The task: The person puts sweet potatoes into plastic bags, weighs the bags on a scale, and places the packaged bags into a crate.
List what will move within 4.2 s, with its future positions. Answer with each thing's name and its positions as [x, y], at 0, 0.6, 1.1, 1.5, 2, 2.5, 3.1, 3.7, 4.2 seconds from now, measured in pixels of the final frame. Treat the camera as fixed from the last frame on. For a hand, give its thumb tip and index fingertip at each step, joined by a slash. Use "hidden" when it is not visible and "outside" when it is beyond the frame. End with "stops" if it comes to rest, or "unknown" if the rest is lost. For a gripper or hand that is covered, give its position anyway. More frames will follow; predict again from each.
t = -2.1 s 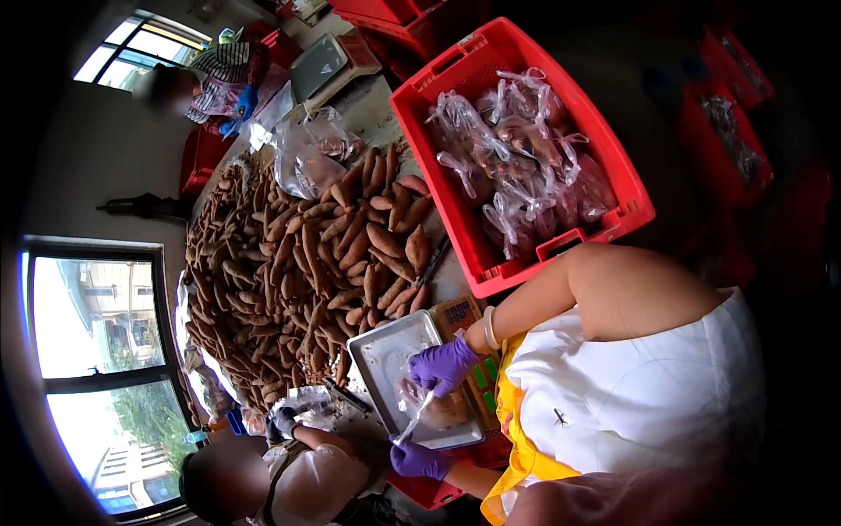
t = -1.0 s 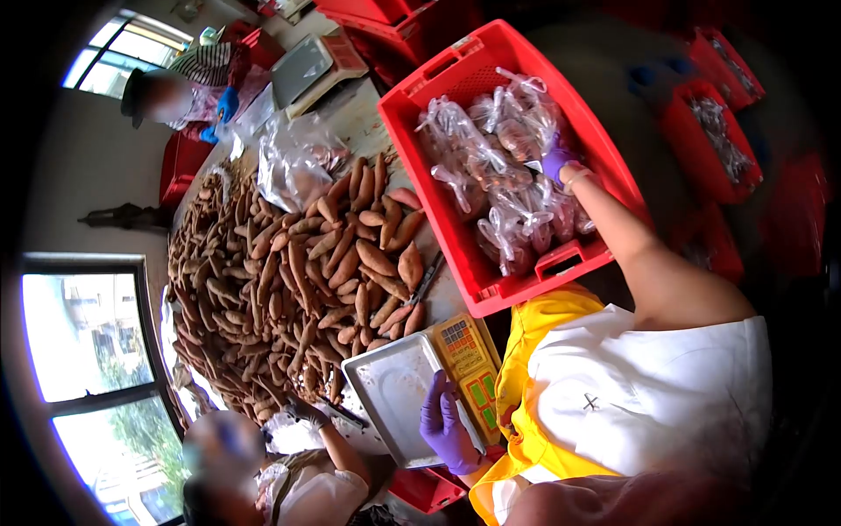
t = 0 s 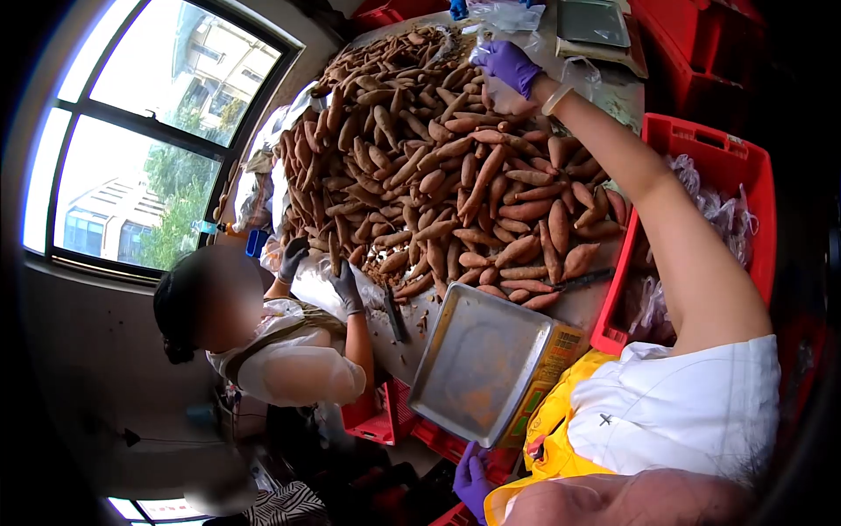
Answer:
clear bag of sweet potatoes: [506, 89] [438, 374] [459, 392] [466, 392] [444, 427] [469, 399] [475, 434] [471, 429] [474, 451]
left hand: [473, 459]/[471, 447] [436, 421]/[397, 417] [443, 427]/[395, 431] [481, 357]/[415, 351] [405, 451]/[390, 448] [428, 454]/[427, 448] [419, 440]/[410, 418] [437, 441]/[422, 420] [456, 439]/[446, 423]
right hand: [473, 58]/[473, 62] [439, 302]/[420, 312] [504, 364]/[488, 343] [508, 378]/[504, 366] [451, 415]/[442, 412] [538, 391]/[532, 388] [441, 406]/[416, 399] [445, 396]/[445, 389] [439, 441]/[415, 437]

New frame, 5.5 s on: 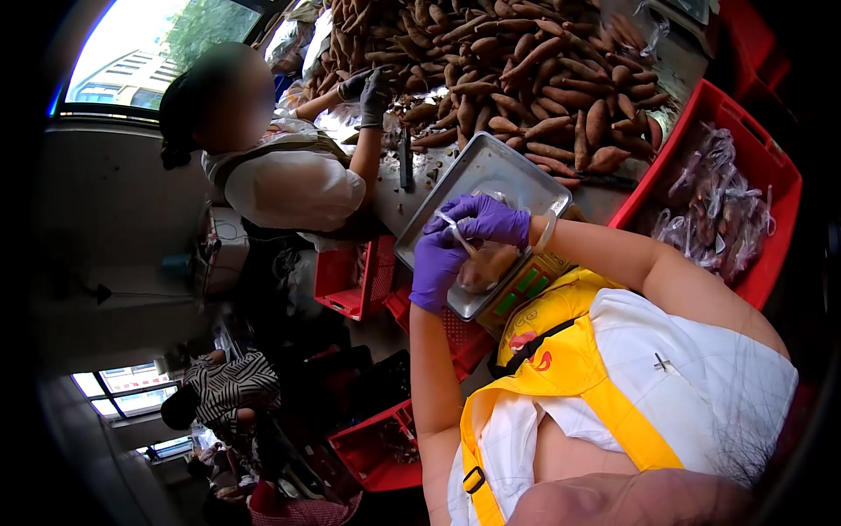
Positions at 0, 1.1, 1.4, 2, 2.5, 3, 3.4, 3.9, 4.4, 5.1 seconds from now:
clear bag of sweet potatoes: [484, 256] [470, 260] [478, 256] [784, 263] [798, 322] [790, 345] [787, 350] [807, 295] [779, 275] [771, 254]
left hand: [465, 238]/[460, 227] [423, 355]/[423, 343] [417, 361]/[417, 348] [700, 216]/[705, 197] [722, 202]/[728, 182] [741, 235]/[744, 229] [734, 215]/[739, 214] [737, 266]/[744, 252] [722, 219]/[734, 210] [737, 221]/[742, 217]
right hand: [453, 236]/[437, 224] [487, 248]/[448, 207] [475, 248]/[460, 235] [785, 278]/[781, 258] [801, 335]/[801, 327] [791, 363]/[792, 354] [782, 368]/[783, 360] [785, 299]/[782, 291] [745, 251]/[763, 240] [738, 258]/[749, 241]

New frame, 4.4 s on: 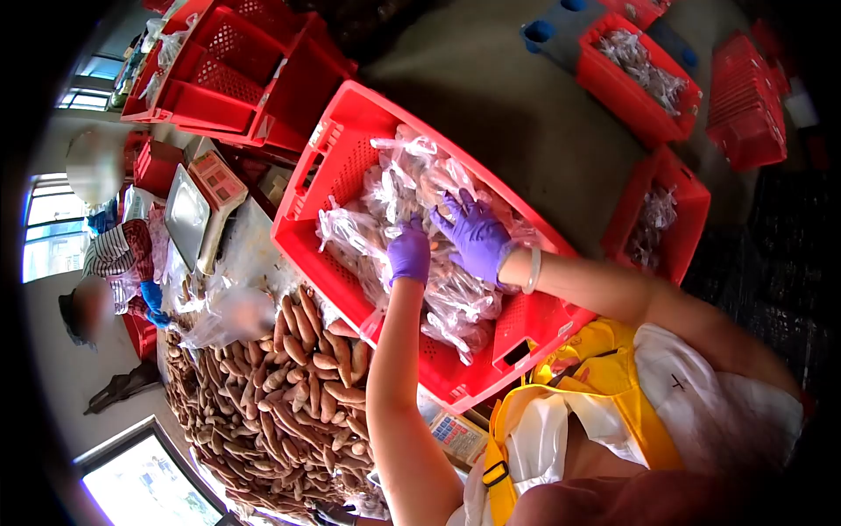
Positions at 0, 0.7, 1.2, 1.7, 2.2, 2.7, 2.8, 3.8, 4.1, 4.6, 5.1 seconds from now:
clear bag of sweet potatoes: [484, 221] [459, 216] [459, 202] [464, 212] stops
knotted clear bag of sweet potatoes: [423, 217] [423, 217] [423, 217] [423, 217] [423, 217] [422, 236] [423, 236] [425, 227] [424, 231] [421, 225] [421, 224]
left hand: [423, 237]/[410, 214] [420, 258]/[415, 240] [450, 275]/[437, 260] [426, 248]/[399, 236] [425, 240]/[415, 234] [422, 254]/[414, 245] [423, 264]/[417, 257] [421, 237]/[432, 232] [401, 212]/[412, 208] [440, 209]/[438, 216] [446, 208]/[445, 214]
right hand: [456, 244]/[439, 205] [467, 238]/[444, 214] [436, 228]/[434, 218] [429, 239]/[431, 238] [471, 222]/[463, 203] [406, 236]/[412, 220] [407, 219]/[410, 212] [433, 204]/[430, 203] [421, 208]/[418, 209] [400, 200]/[413, 201] [395, 197]/[407, 200]

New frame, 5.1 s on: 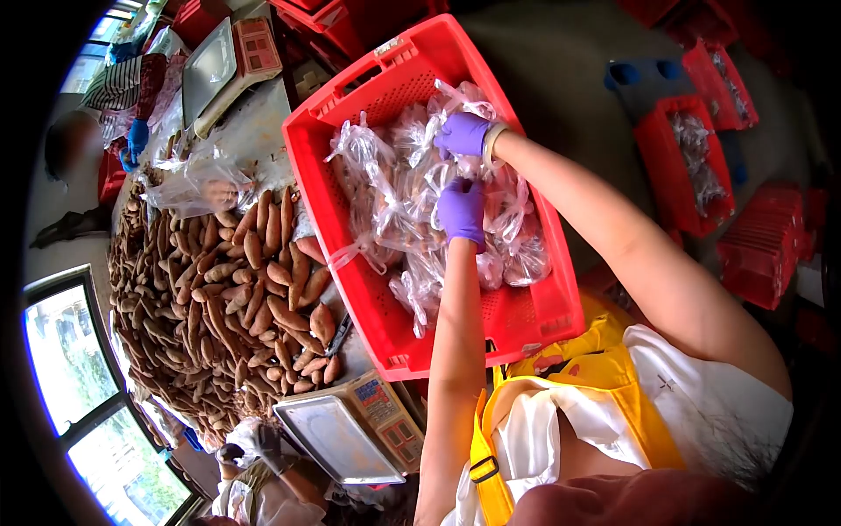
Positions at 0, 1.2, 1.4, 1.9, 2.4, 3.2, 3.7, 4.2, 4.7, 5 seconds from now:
clear bag of sweet potatoes: [503, 197] [503, 197] [503, 197] [503, 197] [503, 197] [503, 197] [483, 184] [483, 189] [495, 211] [490, 185]
left hand: [476, 181]/[470, 186] [456, 178]/[452, 171] [454, 180]/[450, 167] [455, 177]/[453, 166] [494, 178]/[457, 168] [481, 214]/[474, 203] [394, 220]/[373, 208] [477, 230]/[468, 218] [466, 198]/[440, 173] [468, 183]/[460, 171]
right hand: [435, 145]/[443, 154] [443, 153]/[430, 150] [452, 167]/[433, 162] [461, 162]/[453, 158] [450, 156]/[449, 153] [472, 139]/[470, 135] [510, 225]/[504, 213] [495, 205]/[496, 185] [494, 235]/[538, 212] [501, 208]/[523, 192]

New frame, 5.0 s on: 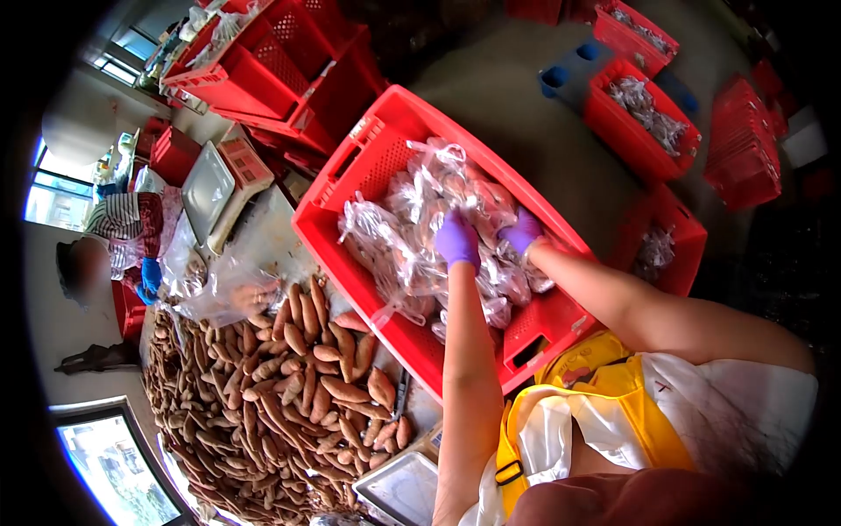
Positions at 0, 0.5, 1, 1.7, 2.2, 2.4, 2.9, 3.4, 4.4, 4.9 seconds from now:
clear bag of sweet potatoes: [484, 210] [472, 193] [481, 202] [458, 214] stops
clear bag of sweet potatoes: [240, 292] [240, 292] [240, 292] [240, 292] [240, 292] [240, 292] [240, 292] [241, 292] outside outside
clear bag of sweet potatoes: hidden hidden hidden hidden hidden [180, 318] [180, 318] [180, 318] [304, 515] [315, 454]
left hand: [465, 214]/[455, 208] [466, 214]/[462, 213] [474, 285]/[455, 267] [502, 392]/[482, 387] [494, 507]/[474, 507] outside outside outside outside outside
right hand: [501, 227]/[513, 206] [489, 198]/[498, 174] [491, 240]/[483, 214] [461, 338]/[441, 326] [403, 418]/[366, 406] [404, 483]/[372, 480] [289, 395]/[284, 377] [212, 276]/[222, 257] outside outside

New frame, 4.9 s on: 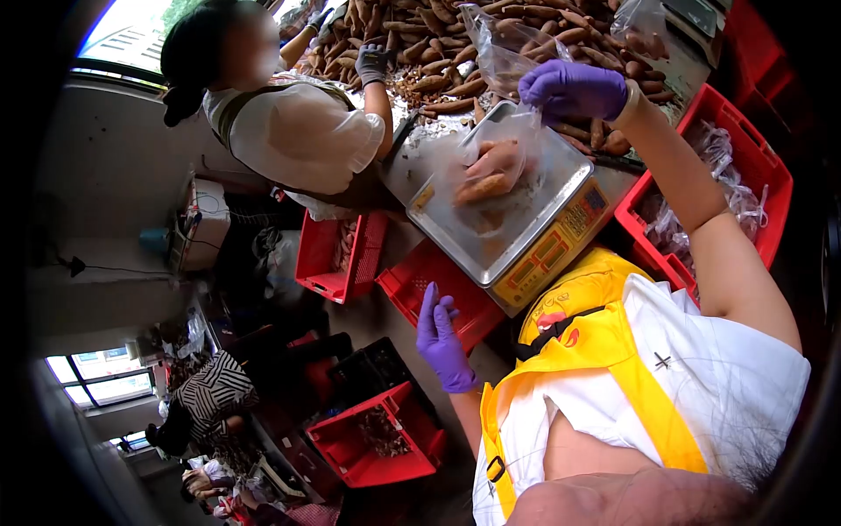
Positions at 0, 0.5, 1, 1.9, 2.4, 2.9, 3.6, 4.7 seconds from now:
clear bag of sweet potatoes: [493, 168] [504, 175] [504, 175] [525, 207] [520, 203] [507, 199] [529, 187] [693, 213]
left hand: [442, 307]/[432, 290] [452, 270]/[421, 250] [571, 196]/[507, 136] [472, 194]/[468, 156] [506, 204]/[497, 178] [461, 206]/[462, 199] [492, 218]/[488, 202] [496, 228]/[495, 206]
right hand: [538, 104]/[531, 105] [594, 130]/[582, 101] [569, 154]/[582, 91] [516, 181]/[491, 142] [512, 166]/[503, 166] [542, 199]/[543, 192] [473, 213]/[455, 196] [718, 205]/[716, 199]

